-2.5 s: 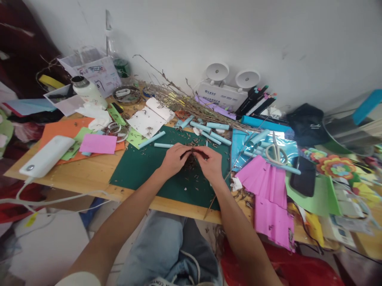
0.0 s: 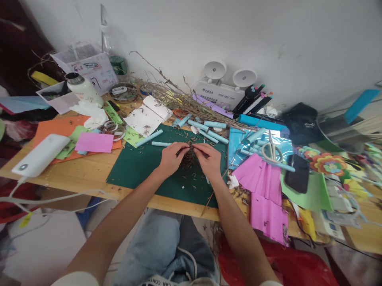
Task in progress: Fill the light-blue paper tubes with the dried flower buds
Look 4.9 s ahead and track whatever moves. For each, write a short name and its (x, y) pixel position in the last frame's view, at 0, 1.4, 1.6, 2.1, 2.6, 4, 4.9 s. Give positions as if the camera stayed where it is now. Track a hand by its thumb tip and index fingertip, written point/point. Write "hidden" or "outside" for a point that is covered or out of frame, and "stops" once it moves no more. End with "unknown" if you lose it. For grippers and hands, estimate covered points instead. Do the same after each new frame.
right hand: (196, 149)/(192, 146) (200, 146)/(197, 146) (195, 149)/(193, 145) (194, 150)/(190, 146) (192, 149)/(190, 148) (194, 150)/(190, 146) (187, 157)/(187, 151)

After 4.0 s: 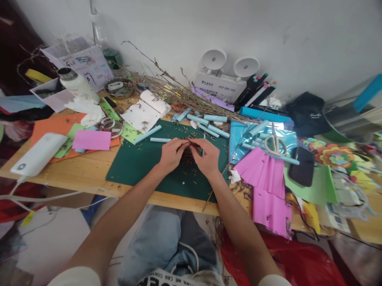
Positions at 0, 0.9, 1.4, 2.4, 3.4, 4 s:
left hand: (187, 143)/(189, 144) (182, 142)/(181, 142) (190, 148)/(191, 147) (180, 150)/(183, 147) (179, 143)/(185, 141) (185, 146)/(187, 145)
right hand: (193, 145)/(189, 141) (186, 152)/(186, 147) (194, 144)/(194, 142) (194, 147)/(189, 143) (192, 150)/(189, 147) (194, 146)/(194, 145)

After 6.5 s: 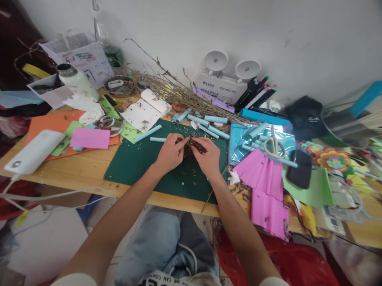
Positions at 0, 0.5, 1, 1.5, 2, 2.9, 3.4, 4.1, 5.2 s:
thin light-blue paper strip: (207, 174) (207, 174) (207, 174) (207, 174) (214, 164) (214, 159) (206, 158) (205, 157) (213, 161)
left hand: (183, 146)/(190, 140) (180, 142)/(185, 139) (174, 138)/(182, 133) (180, 130)/(183, 130) (186, 136)/(189, 137) (192, 144)/(194, 137) (187, 162)/(181, 145) (194, 179)/(178, 146) (192, 158)/(188, 142)
right hand: (195, 146)/(191, 139) (194, 147)/(192, 145) (208, 143)/(202, 137) (202, 145)/(207, 145) (212, 150)/(210, 152) (213, 150)/(212, 151) (205, 148)/(204, 150) (204, 150)/(204, 151) (216, 150)/(214, 152)

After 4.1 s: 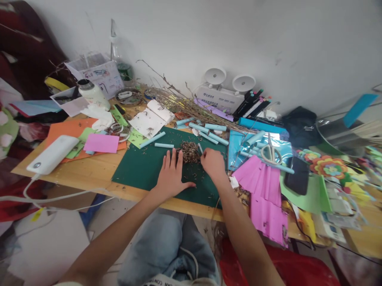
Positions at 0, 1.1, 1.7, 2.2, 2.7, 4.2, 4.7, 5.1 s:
thin light-blue paper strip: (205, 161) (213, 165) (215, 147) stops
left hand: (194, 183)/(180, 151) (194, 163)/(190, 148) (180, 158)/(184, 157) (187, 147)/(191, 149) (189, 154)/(192, 149) (183, 152)/(185, 153) (188, 149)/(189, 148) (184, 150)/(186, 149)
right hand: (204, 155)/(204, 157) (216, 155)/(215, 157) (187, 157)/(183, 150) (200, 149)/(191, 147) (194, 150)/(191, 150) (185, 162)/(187, 149) (196, 149)/(194, 148) (191, 159)/(189, 153)

